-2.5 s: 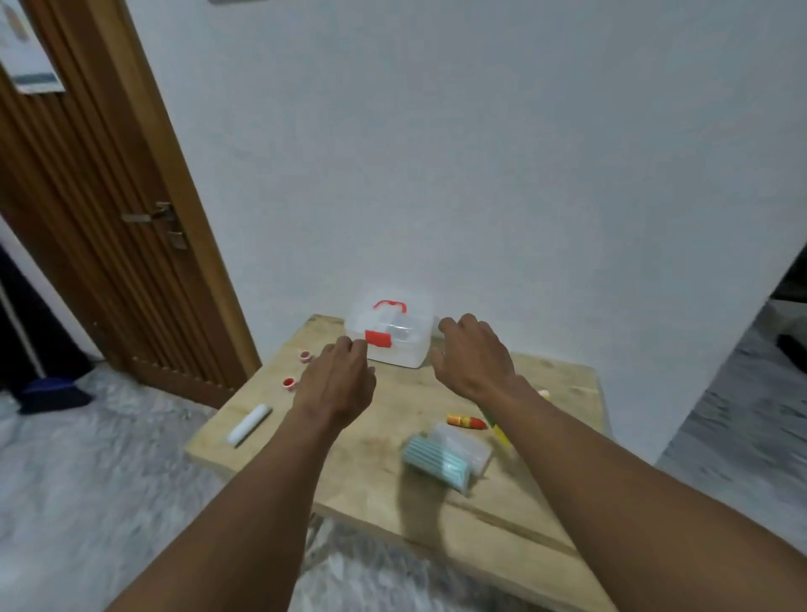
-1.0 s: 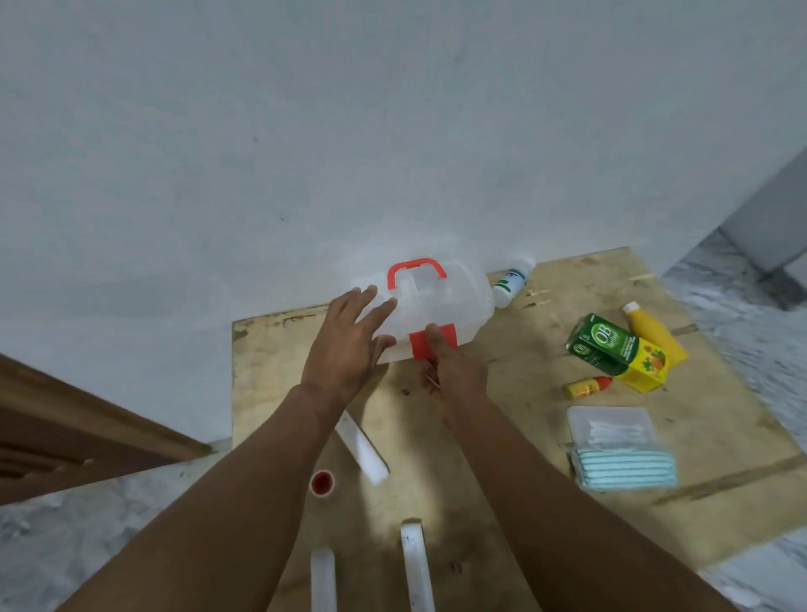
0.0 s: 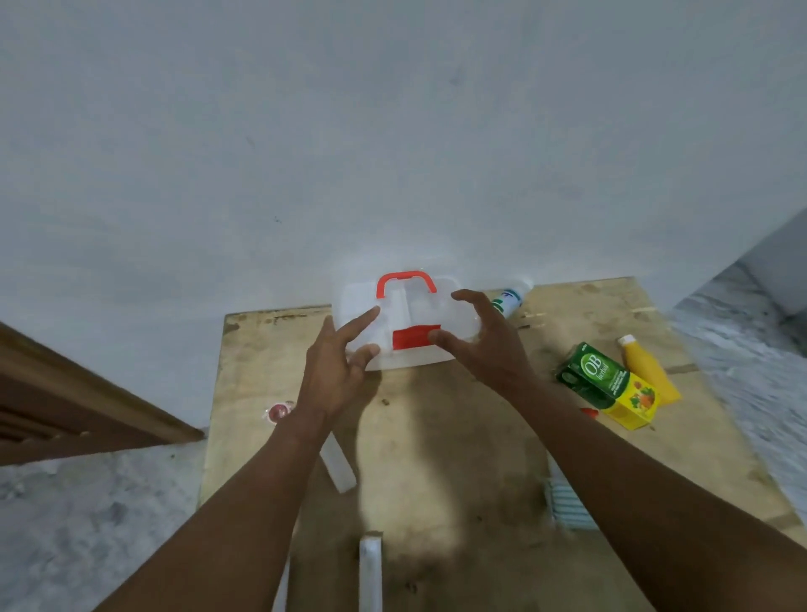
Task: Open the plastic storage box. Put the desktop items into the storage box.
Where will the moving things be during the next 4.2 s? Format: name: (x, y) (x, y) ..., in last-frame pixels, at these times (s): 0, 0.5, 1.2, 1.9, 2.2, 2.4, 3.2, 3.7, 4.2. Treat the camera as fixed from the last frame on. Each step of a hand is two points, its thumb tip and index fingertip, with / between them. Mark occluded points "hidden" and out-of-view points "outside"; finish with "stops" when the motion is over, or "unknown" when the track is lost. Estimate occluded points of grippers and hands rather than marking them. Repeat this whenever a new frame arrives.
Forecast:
clear plastic storage box with red handle: (406, 318) (419, 335) (422, 344) (419, 348) (418, 349) (418, 349) (416, 327) (421, 323) (419, 330)
left hand: (373, 343)/(377, 311) (384, 374)/(348, 321) (392, 384)/(358, 342) (387, 391)/(366, 354) (401, 381)/(358, 332) (396, 375)/(356, 332) (398, 374)/(361, 333) (401, 373)/(359, 332) (413, 379)/(354, 330)
right hand: (432, 330)/(454, 296) (442, 354)/(451, 351) (451, 350)/(443, 355) (455, 341)/(445, 350) (453, 336)/(445, 342) (457, 317)/(449, 324) (449, 223)/(437, 216) (446, 229)/(442, 232) (471, 307)/(472, 291)

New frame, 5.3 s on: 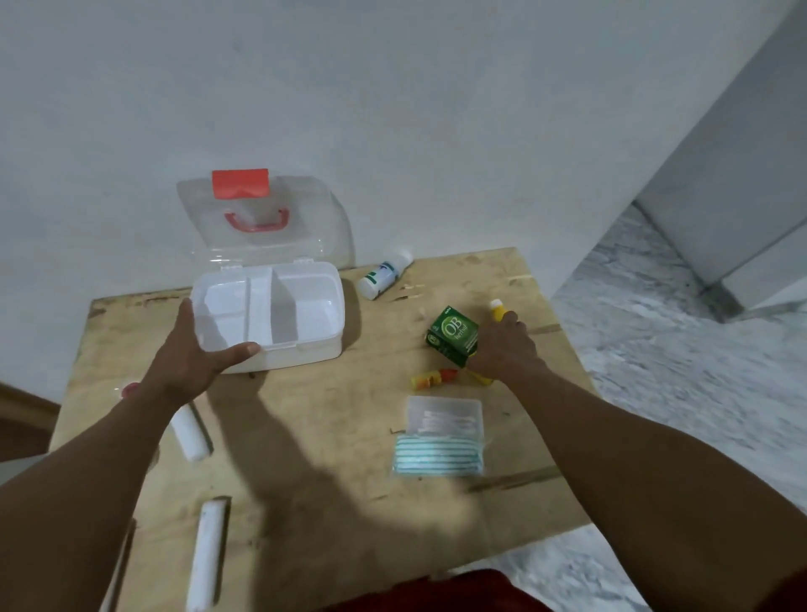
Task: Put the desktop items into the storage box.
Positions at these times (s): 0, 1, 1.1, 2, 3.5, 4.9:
clear plastic storage box with red handle: (269, 300) (265, 299) (263, 298) (273, 283) (285, 306) (282, 301)
green and yellow OB medicine carton: (464, 342) (316, 297) (309, 291) (296, 307) (307, 313) (307, 313)
pack of teal face masks: (438, 456) (438, 456) (438, 456) (438, 456) (438, 456) (320, 320)
left hand: (260, 344)/(214, 292) (262, 345)/(207, 302) (264, 350)/(210, 301) (274, 336)/(226, 288) (282, 358)/(231, 306) (280, 356)/(233, 303)
right hand: (472, 361)/(488, 328) (349, 308)/(346, 268) (348, 306)/(347, 270) (296, 328)/(316, 301) (412, 425)/(422, 399) (338, 307)/(337, 285)

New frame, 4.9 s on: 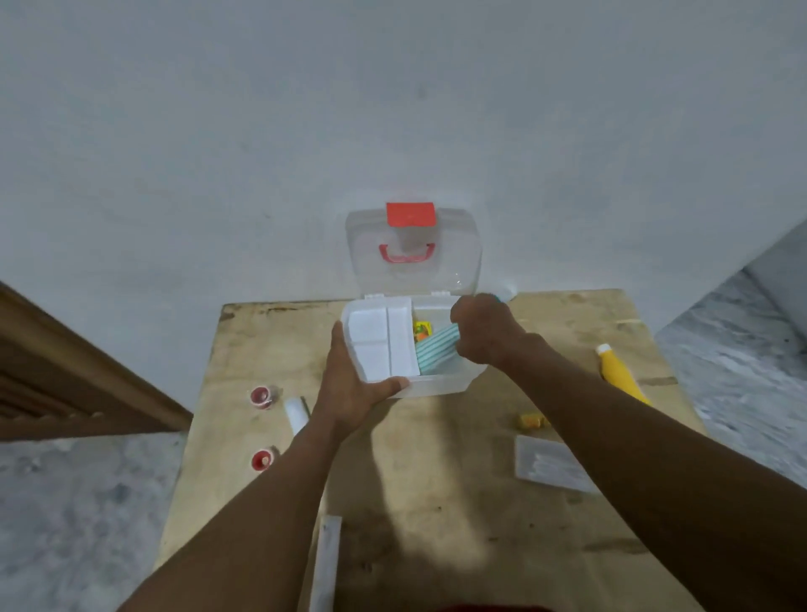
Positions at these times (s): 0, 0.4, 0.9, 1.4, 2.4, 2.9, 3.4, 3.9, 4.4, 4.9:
pack of teal face masks: (438, 347) (430, 362) (428, 363) stops
clear case of cotton swabs: (554, 464) (554, 464) (554, 464) (554, 464) (563, 471) (558, 389) (463, 334) (433, 327) (422, 325) (419, 326)
right hand: (460, 337)/(457, 314) (441, 363)/(445, 341) (427, 362)/(434, 362) (443, 347)/(435, 348) (573, 491)/(574, 448) (562, 410)/(573, 366) (489, 350)/(493, 321) (442, 341)/(449, 316) (416, 346)/(423, 311) (415, 342)/(417, 334)

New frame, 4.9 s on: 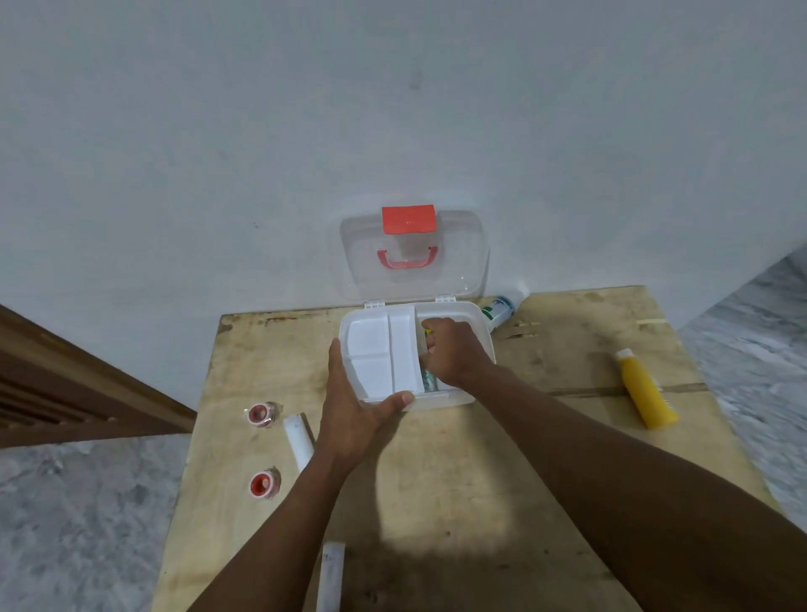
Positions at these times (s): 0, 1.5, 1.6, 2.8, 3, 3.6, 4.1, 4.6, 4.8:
white bottle with green label: (502, 308) (488, 319) (491, 325) (462, 342) (464, 338) (458, 336) stops
right hand: (420, 353)/(422, 344) (496, 298)/(524, 295) (497, 303)/(529, 292) (451, 357)/(473, 314) (454, 351)/(472, 312) (469, 340)/(473, 316) (475, 345)/(472, 316) (539, 366)/(557, 336) (592, 379)/(607, 349)

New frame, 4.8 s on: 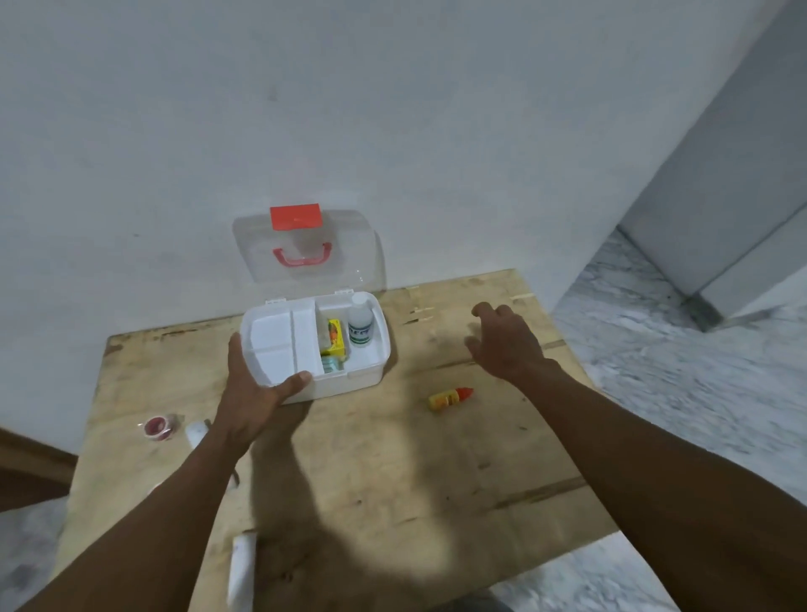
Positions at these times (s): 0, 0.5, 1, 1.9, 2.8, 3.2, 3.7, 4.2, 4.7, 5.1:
yellow bottle with white cap: (517, 349) (514, 355) (508, 353) (367, 322) (366, 340) (364, 344) (366, 342) (366, 342) (366, 342) hidden
small yellow bottle with red cap: (450, 399) (450, 399) (450, 399) (450, 399) hidden hidden (445, 399) (442, 394) (406, 334) (354, 339)
left hand: (312, 375)/(263, 328) (327, 369)/(289, 329) (327, 373)/(281, 327) (310, 375)/(248, 334) (311, 371)/(261, 331) (310, 373)/(257, 333) (308, 374)/(243, 333) (308, 373)/(257, 336) (312, 376)/(248, 336) (311, 377)/(248, 334)
right hand: (467, 342)/(478, 316) (511, 341)/(502, 320) (505, 346)/(500, 316) (357, 332)/(368, 294) (374, 341)/(367, 313) (372, 337)/(370, 315) (451, 404)/(443, 384) (452, 394)/(454, 387) (393, 351)/(393, 330) (346, 336)/(341, 325)

